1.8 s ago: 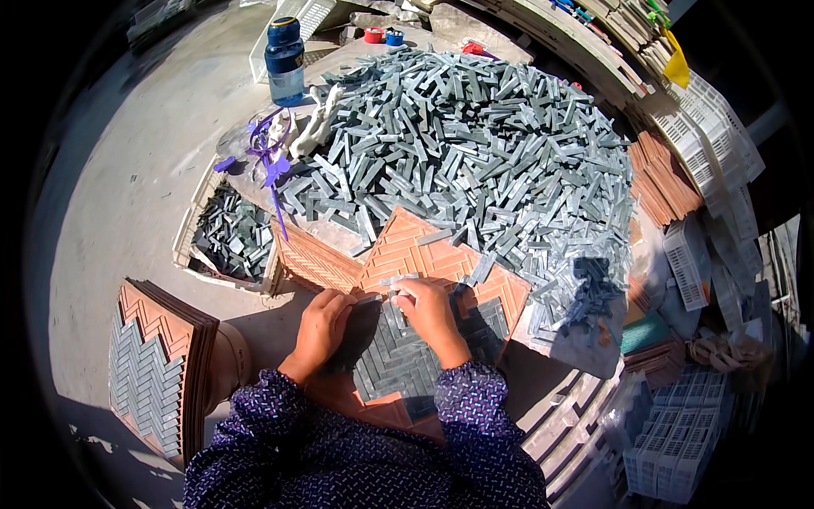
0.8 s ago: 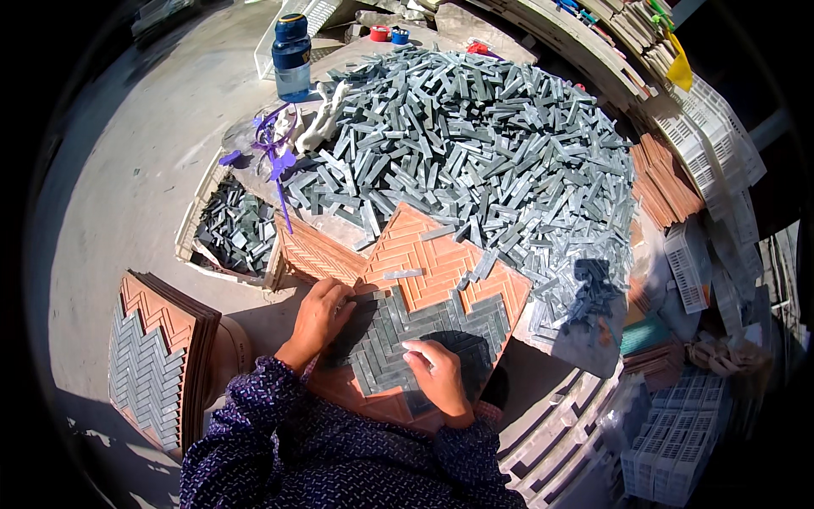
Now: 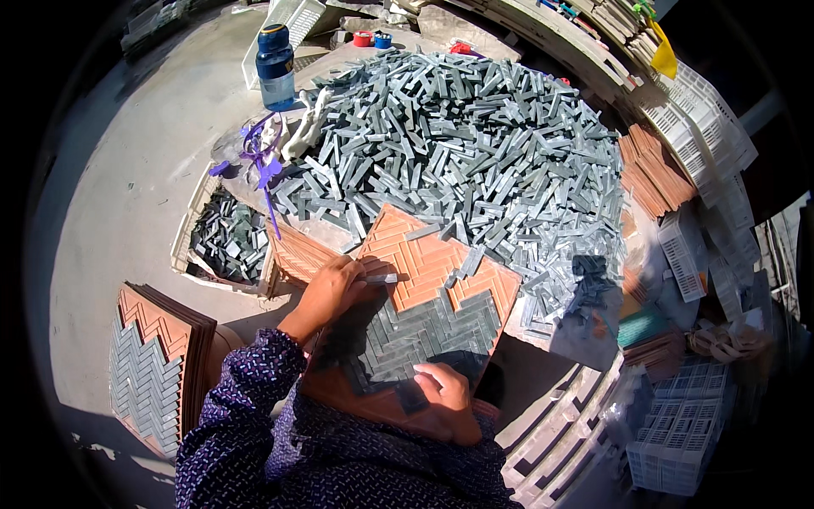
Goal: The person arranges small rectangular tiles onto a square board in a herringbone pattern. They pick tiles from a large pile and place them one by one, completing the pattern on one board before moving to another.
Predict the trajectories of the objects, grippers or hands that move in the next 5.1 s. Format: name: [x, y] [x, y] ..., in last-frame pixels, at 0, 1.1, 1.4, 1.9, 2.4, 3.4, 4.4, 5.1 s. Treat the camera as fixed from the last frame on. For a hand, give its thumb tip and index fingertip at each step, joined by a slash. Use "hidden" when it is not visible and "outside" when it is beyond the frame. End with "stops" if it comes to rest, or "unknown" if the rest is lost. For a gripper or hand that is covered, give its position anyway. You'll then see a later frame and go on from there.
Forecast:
small bunch of gray tiles: [472, 261] [472, 261] [472, 261] [473, 257] [401, 276] [396, 281] [396, 283] [376, 287]
left hand: [358, 285]/[356, 273] [354, 293]/[354, 287] [436, 284]/[429, 264] [297, 253]/[288, 240] [295, 304]/[292, 291] [347, 290]/[349, 283] [303, 319]/[304, 317] [319, 326]/[320, 320]
right hand: [416, 375]/[416, 363] [421, 365]/[422, 356] [462, 278]/[465, 278] [460, 263]/[483, 255] [406, 279]/[407, 268] [402, 288]/[396, 271] [397, 290]/[401, 285] [383, 288]/[375, 274]

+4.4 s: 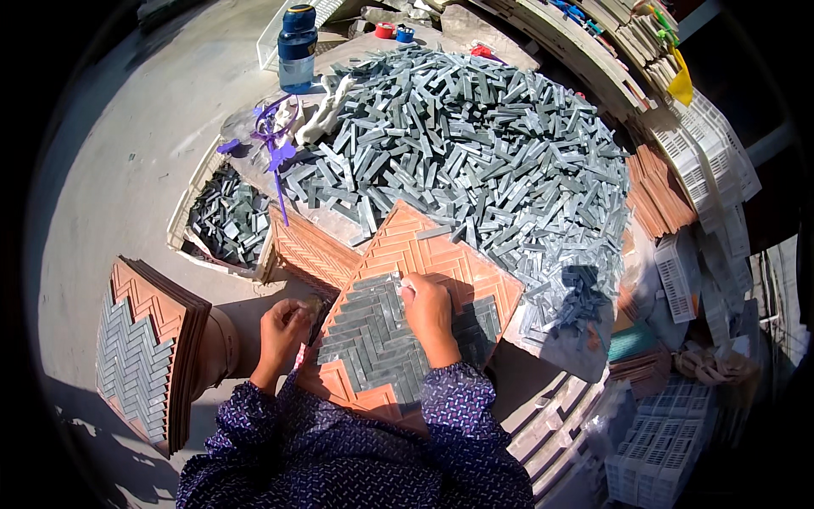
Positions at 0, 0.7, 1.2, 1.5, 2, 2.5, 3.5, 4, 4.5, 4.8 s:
gray rectangular tile: [434, 232] [434, 232] [434, 232] [434, 232] [434, 232] [431, 230] [375, 269] hidden hidden hidden
small bunch of gray tiles: [401, 281] [380, 284] [370, 282] [356, 329] [400, 280] hidden hidden hidden hidden hidden
left hand: [303, 310]/[303, 308] [319, 318]/[320, 312] [337, 316]/[340, 307] [343, 324]/[341, 318] [249, 293]/[251, 286] [424, 241]/[424, 225] [355, 279]/[356, 272] [432, 215]/[434, 204] [370, 270]/[370, 254] [358, 275]/[363, 263]
right hand: [401, 288]/[405, 284] [388, 286]/[381, 271] [381, 287]/[380, 275] [361, 324]/[358, 315] [405, 291]/[397, 266] [418, 393]/[419, 378] [461, 393]/[460, 389] [474, 389]/[470, 385] stops

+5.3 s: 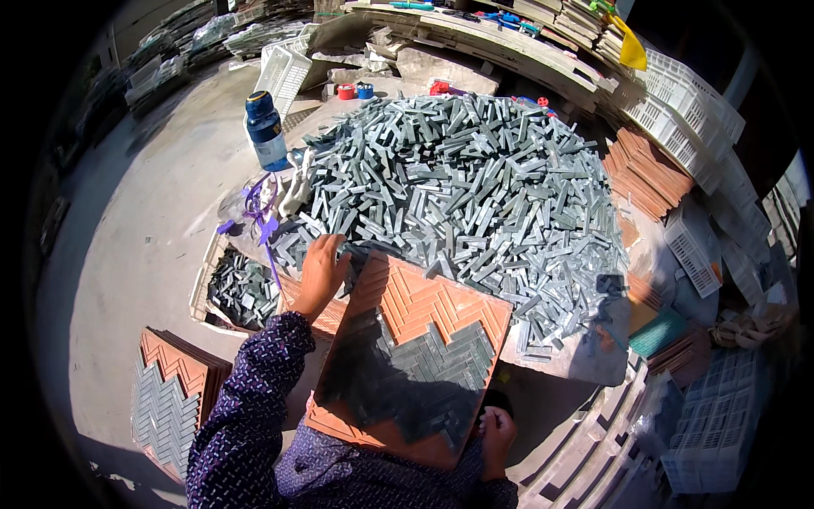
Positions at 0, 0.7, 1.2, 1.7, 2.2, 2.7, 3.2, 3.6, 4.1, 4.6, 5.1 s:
handful of gray tiles: hidden [338, 222] [375, 289] [390, 355] [375, 379] [377, 382] [377, 382] [371, 382] [374, 377] [381, 383] [396, 392]
gray rectangular tile: hidden hidden hidden hidden [426, 345] [411, 357] [415, 338] [413, 336] [413, 336] hidden hidden
gray rectangular tile: hidden hidden hidden hidden hidden hidden hidden hidden [418, 352] [393, 316] [388, 314]
gray rectangular tile: hidden hidden hidden hidden hidden hidden hidden hidden hidden [355, 367] [376, 377]
left hand: [348, 259]/[341, 240] [339, 229]/[329, 205] [363, 268]/[378, 265] [379, 348]/[398, 340] [374, 373]/[386, 365] [375, 375]/[387, 367] [375, 376]/[388, 367] [361, 371]/[381, 364] [374, 373]/[388, 365] [388, 383]/[400, 375] [404, 402]/[414, 393]
right hand: [488, 411]/[485, 409] [481, 409]/[477, 409] [490, 406]/[488, 404] [409, 376]/[414, 360] [443, 347]/[440, 342] [423, 366]/[421, 352] [427, 341]/[422, 329] [411, 382]/[407, 365] [426, 367]/[428, 358] [401, 326]/[403, 317] [387, 348]/[386, 334]

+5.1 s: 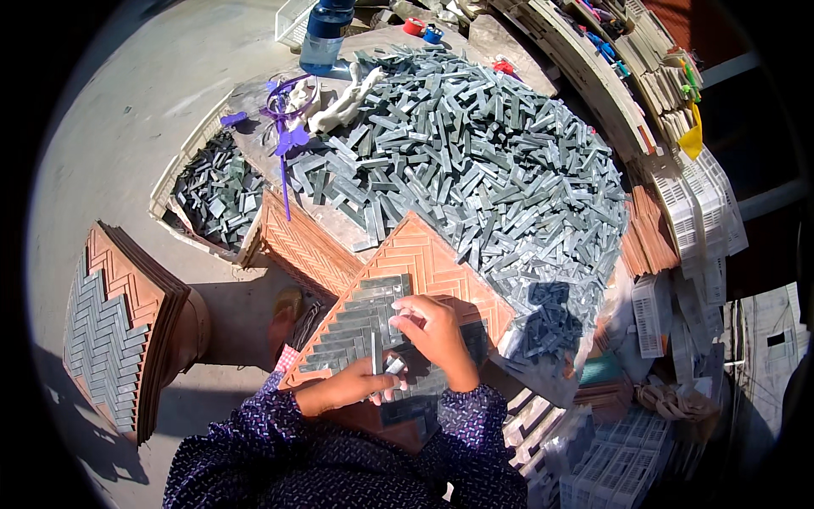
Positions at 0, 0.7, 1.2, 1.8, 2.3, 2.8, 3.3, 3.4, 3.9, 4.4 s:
handful of gray tiles: [387, 369] [394, 369] [395, 370] [413, 373] [427, 392] [429, 391] [417, 384] stops
gray rectangular tile: [376, 351] [402, 269] [391, 272] stops
gray rectangular tile: hidden hidden hidden hidden hidden hidden hidden hidden [389, 385] [392, 351]
left hand: [396, 382]/[404, 373] [399, 386]/[408, 377] [400, 385]/[409, 376] [417, 388]/[425, 360] [362, 312]/[366, 294] [353, 300]/[352, 288] [287, 282]/[280, 261] [360, 359]/[360, 341] [384, 395]/[382, 380] [370, 358]/[374, 343]
right hand: [394, 322]/[397, 307] [419, 260]/[419, 260] [405, 264]/[410, 263] [455, 361]/[403, 349] [455, 373]/[440, 375] [455, 374]/[442, 376] [448, 369]/[429, 366] [449, 368]/[427, 358] [451, 376]/[436, 370] [446, 370]/[435, 366]

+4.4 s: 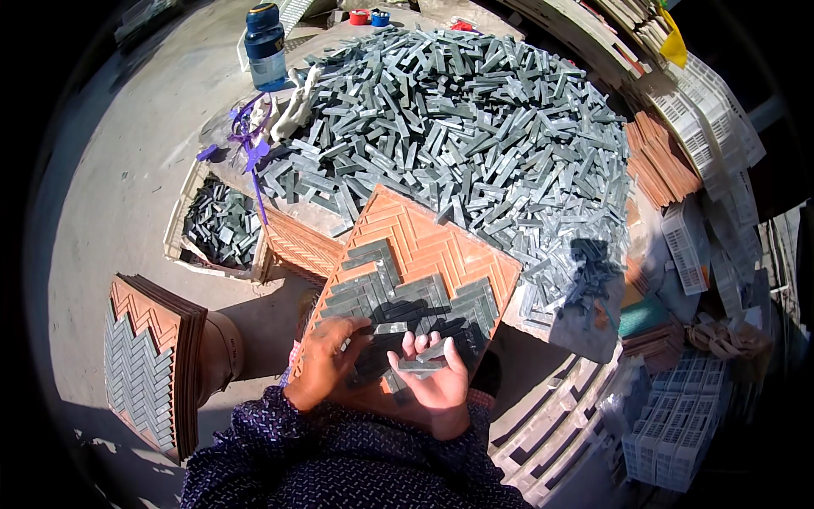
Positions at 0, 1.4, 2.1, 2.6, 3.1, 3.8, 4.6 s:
handful of gray tiles: [425, 360] [392, 384] [391, 381] [397, 384] [397, 385] [398, 386] [369, 347]
gray rectangular tile: hidden hidden [412, 265] [406, 259] [401, 262] [401, 258] [395, 257]
left hand: [367, 339]/[365, 323] [390, 363]/[407, 361] [394, 363]/[407, 358] [402, 368]/[414, 363] [403, 370]/[415, 364] [405, 371]/[416, 365] [381, 345]/[379, 333]
right hand: [453, 339]/[438, 337] [384, 373]/[386, 357] [412, 260]/[415, 252] [408, 246]/[405, 242] [409, 260]/[404, 242] [413, 275]/[411, 261] [382, 344]/[381, 323]

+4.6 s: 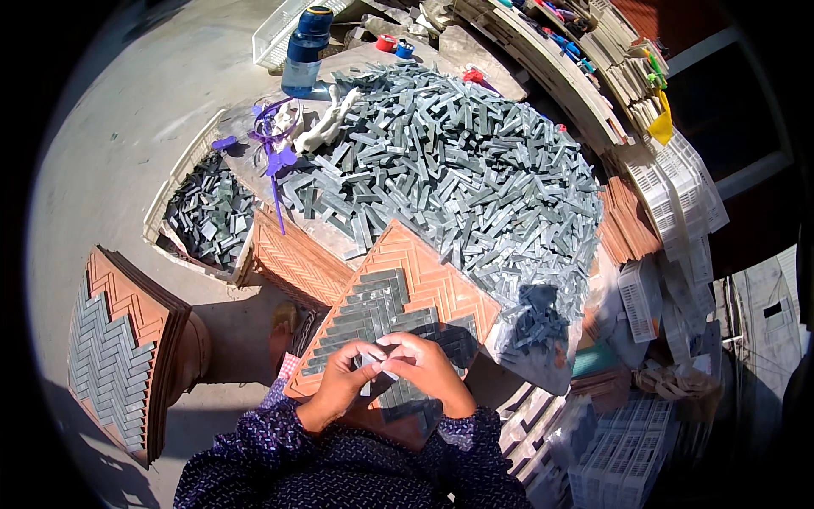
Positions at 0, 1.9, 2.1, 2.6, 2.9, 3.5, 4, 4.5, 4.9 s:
handful of gray tiles: [370, 365] [356, 358] [353, 362] [354, 365] [353, 365] [356, 368] hidden hidden hidden
gray rectangular tile: [383, 350] [390, 335] [417, 304] [417, 305] [416, 305] [418, 307] [421, 304] hidden hidden
gray rectangular tile: hidden hidden hidden hidden hidden hidden [375, 358] [430, 294] [425, 292]
left hand: [381, 364]/[381, 353] [366, 348]/[368, 322] [360, 348]/[363, 324] [359, 353]/[366, 331] [357, 350]/[364, 331] [357, 348]/[367, 333] [358, 334]/[387, 324] [395, 354]/[406, 340] [398, 327]/[413, 305]
right hand: [384, 363]/[382, 344] [393, 341]/[399, 326] [424, 309]/[421, 298] [425, 303]/[420, 295] [430, 307]/[426, 296] [424, 311]/[428, 304] [379, 366]/[385, 350] [443, 296]/[441, 288] [436, 288]/[436, 283]

